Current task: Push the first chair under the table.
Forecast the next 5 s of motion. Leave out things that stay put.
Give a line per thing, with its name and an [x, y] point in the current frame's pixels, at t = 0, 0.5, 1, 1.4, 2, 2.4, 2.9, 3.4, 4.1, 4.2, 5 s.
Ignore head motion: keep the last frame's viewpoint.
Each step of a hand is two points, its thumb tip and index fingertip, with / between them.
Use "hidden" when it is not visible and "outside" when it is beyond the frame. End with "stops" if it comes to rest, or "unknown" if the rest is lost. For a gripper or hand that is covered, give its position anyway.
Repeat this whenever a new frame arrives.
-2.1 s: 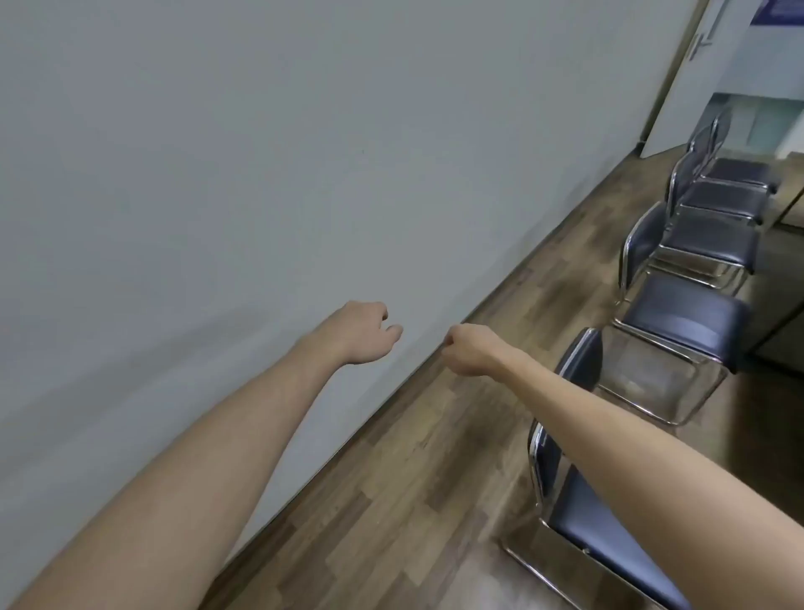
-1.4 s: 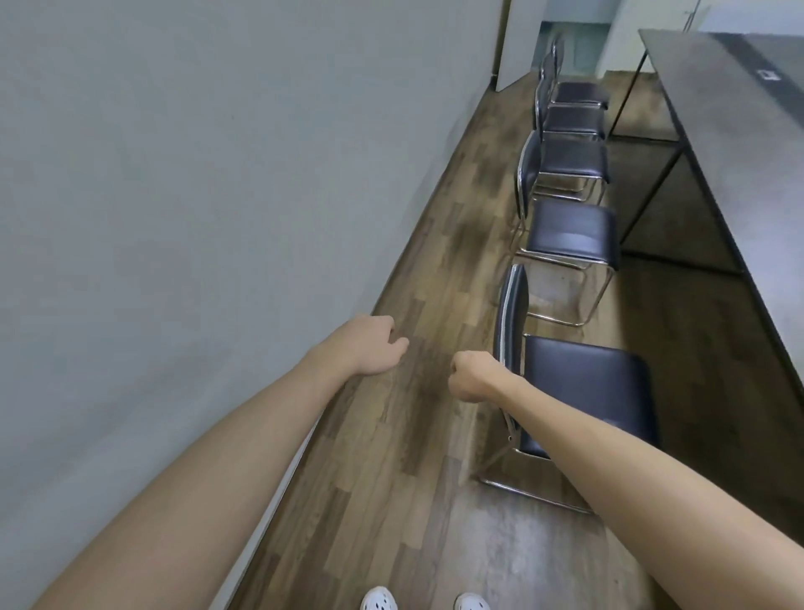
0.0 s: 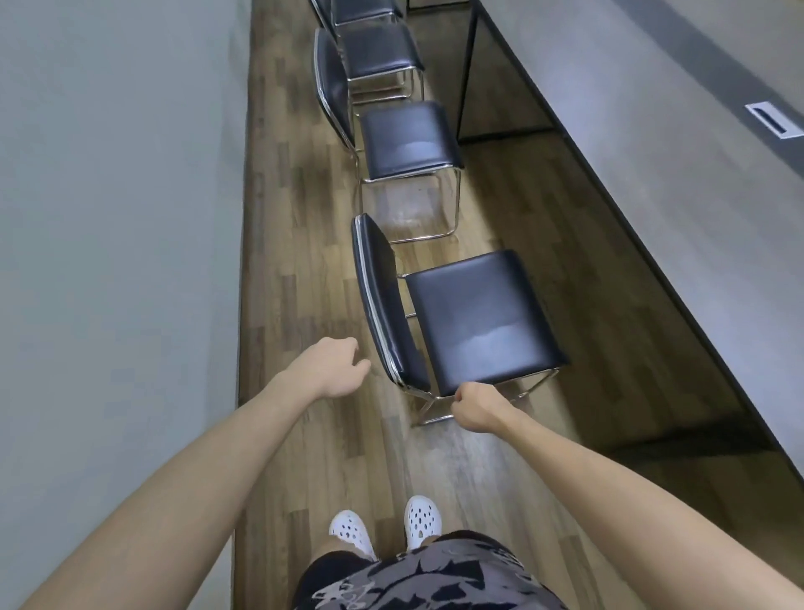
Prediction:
left hand: [366, 354]/[353, 347] [360, 330]/[350, 327] [329, 307]/[323, 304] [341, 303]/[342, 290] [358, 274]/[373, 263] [366, 266]/[388, 259] [353, 262]/[376, 260] [360, 268]/[384, 265] [365, 265]/[387, 263] [365, 264]/[387, 262] [378, 256]/[400, 253]
right hand: [464, 407]/[466, 414] [453, 384]/[457, 396] [403, 371]/[403, 386] [400, 370]/[402, 385] [416, 346]/[426, 358] [401, 328]/[414, 345] [359, 326]/[396, 331] [377, 341]/[399, 330] [378, 341]/[398, 326] [379, 338]/[400, 324] [393, 329]/[410, 317]

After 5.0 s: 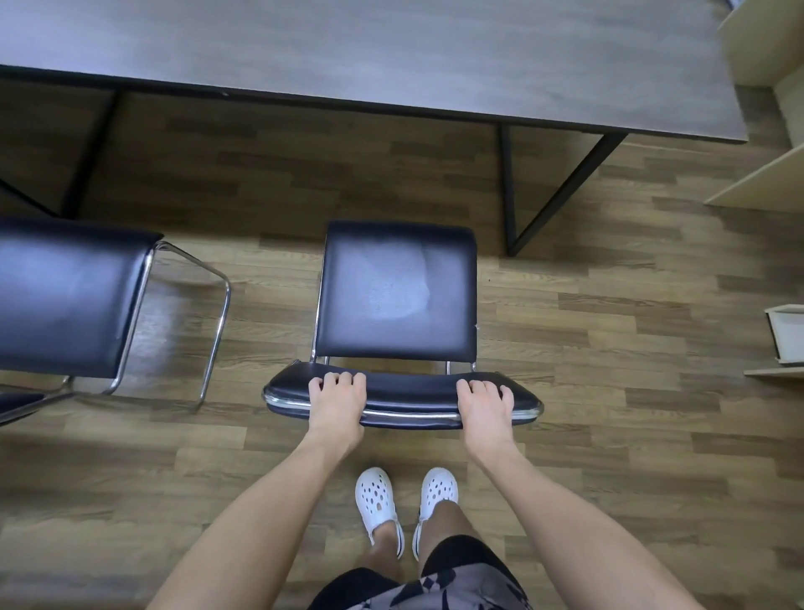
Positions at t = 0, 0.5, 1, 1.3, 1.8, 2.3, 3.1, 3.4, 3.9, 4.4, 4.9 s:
black padded chair with chrome frame: [397, 321] [402, 289] [408, 255] [414, 241] [413, 222] [405, 192] [403, 169] [407, 164] [418, 159] [425, 151] [428, 150]
left hand: [352, 416]/[355, 383] [355, 378]/[358, 344] [363, 337]/[364, 306] [367, 318]/[368, 288] [370, 294]/[367, 265] [368, 250]/[363, 203] [357, 196]/[368, 137] [364, 185]/[372, 124] [371, 162]/[380, 100] [382, 149]/[387, 86] [388, 144]/[390, 83]
right hand: [483, 425]/[463, 396] [482, 383]/[464, 355] [482, 343]/[467, 315] [481, 327]/[468, 287] [477, 302]/[465, 269] [478, 267]/[468, 209] [474, 214]/[465, 152] [477, 193]/[468, 134] [482, 163]/[473, 106] [486, 145]/[478, 86] [485, 144]/[479, 85]

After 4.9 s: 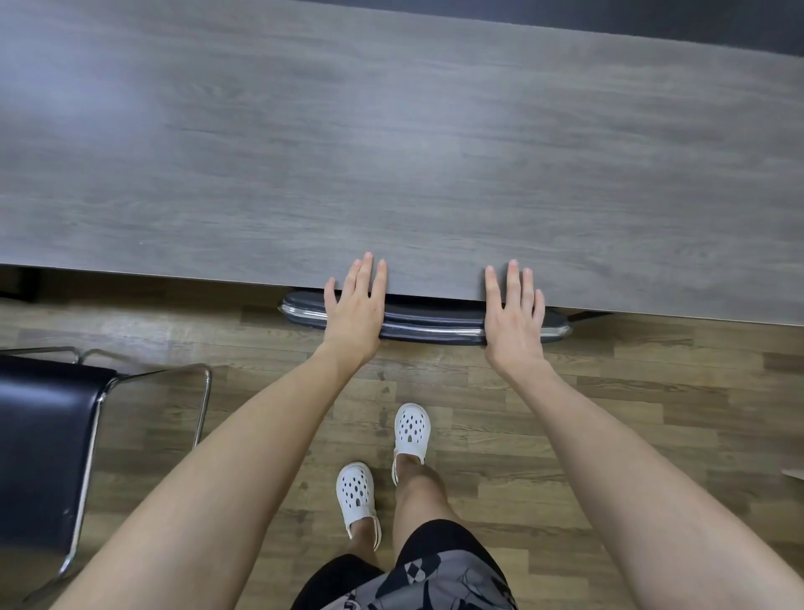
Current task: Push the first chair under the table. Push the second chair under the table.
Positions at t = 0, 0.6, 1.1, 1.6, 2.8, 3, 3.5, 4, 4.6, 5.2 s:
black padded chair with chrome frame: [427, 318] [242, 335] stops
left hand: [372, 336]/[375, 261] [349, 363]/[339, 294] [263, 485]/[252, 452] outside outside outside outside outside outside outside
right hand: [501, 338]/[497, 267] [427, 363]/[413, 312] [334, 453]/[330, 433] [200, 572]/[200, 544] outside outside outside outside outside outside

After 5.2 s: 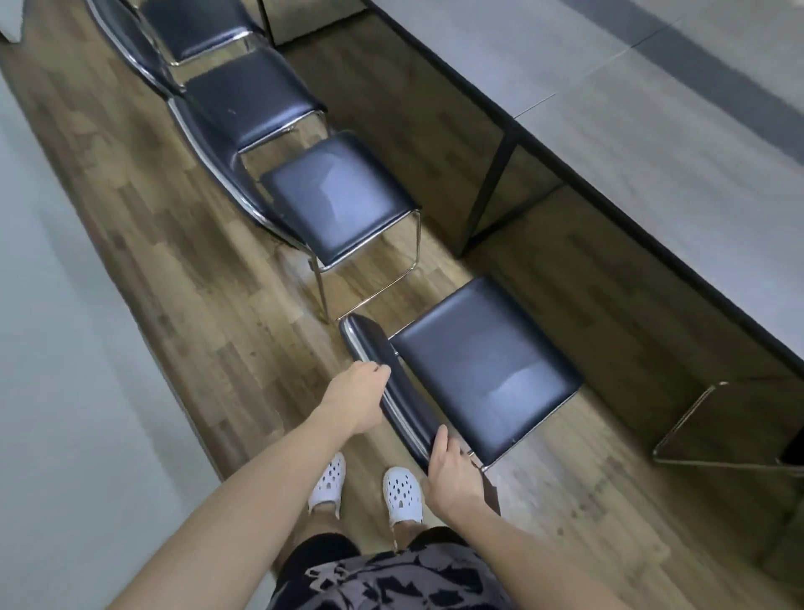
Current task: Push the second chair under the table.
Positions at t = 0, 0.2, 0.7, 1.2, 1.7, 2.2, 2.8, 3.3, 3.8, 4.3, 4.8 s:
black padded chair with chrome frame: [459, 384] [454, 381] [456, 377] [463, 375] [465, 374] [463, 374] [465, 372] [482, 360] [508, 346] [537, 328] [562, 314]
left hand: [373, 398]/[383, 380] [377, 390]/[390, 374] [371, 379]/[401, 369] [365, 379]/[394, 375] [368, 388]/[392, 376] [373, 384]/[403, 371] [375, 382]/[405, 371] [396, 372]/[420, 361] [428, 355]/[450, 343] [462, 335]/[483, 323] [487, 320]/[508, 307]
right hand: [435, 474]/[449, 422] [433, 475]/[449, 436] [438, 486]/[445, 459] [440, 482]/[448, 457] [438, 489]/[445, 460] [439, 490]/[445, 460] [440, 490]/[445, 460] [466, 471]/[472, 442] [501, 447]/[506, 422] [539, 420]/[542, 398] [566, 400]/[570, 377]

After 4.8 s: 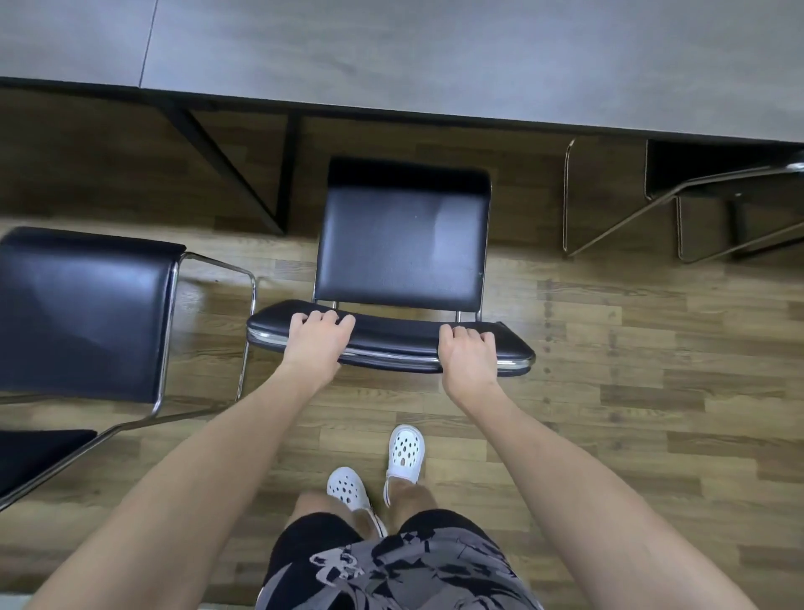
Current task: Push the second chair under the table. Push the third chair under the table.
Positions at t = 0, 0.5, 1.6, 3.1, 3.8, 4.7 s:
black padded chair with chrome frame: [400, 264] [402, 236] [410, 211] [430, 186] [331, 174] [331, 174]
left hand: [334, 359]/[341, 325] [338, 310]/[347, 278] [345, 225]/[363, 160] [367, 158]/[384, 82] [339, 141]/[337, 108] [233, 262]/[215, 251]
right hand: [464, 369]/[450, 342] [467, 320]/[453, 295] [471, 233]/[462, 175] [497, 154]/[485, 83] [455, 155]/[444, 96] [292, 236]/[286, 228]

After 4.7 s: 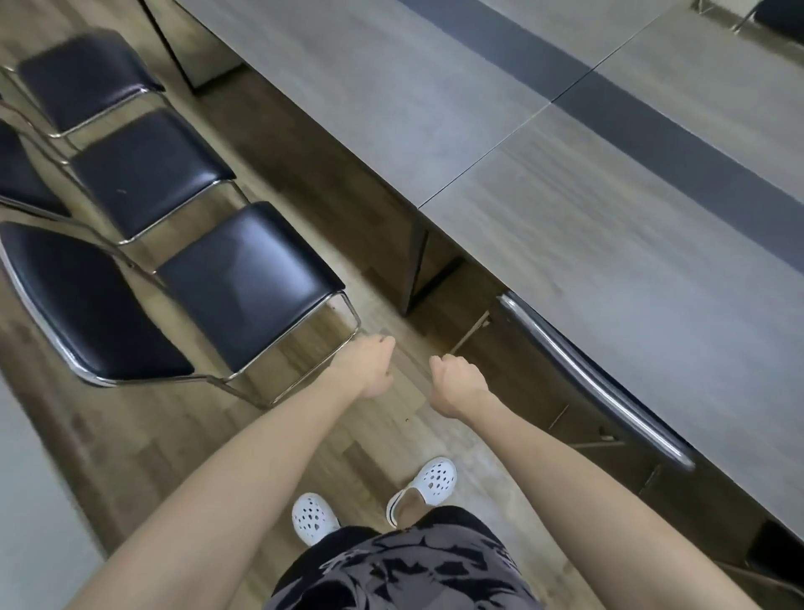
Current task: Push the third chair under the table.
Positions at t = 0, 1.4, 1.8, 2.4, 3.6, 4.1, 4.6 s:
black padded chair with chrome frame: [207, 302] [207, 302] [207, 302] [207, 302] [220, 302] [227, 304] [237, 301]
left hand: [391, 369]/[385, 350] [83, 412]/[87, 401] [22, 415]/[24, 406] outside outside [13, 277]/[33, 268] [24, 275]/[47, 269]
right hand: [441, 382]/[439, 369] [163, 395]/[169, 383] [88, 372]/[121, 358] [27, 375]/[60, 338] [43, 329]/[79, 292] [47, 327]/[79, 311] [54, 341]/[87, 312]

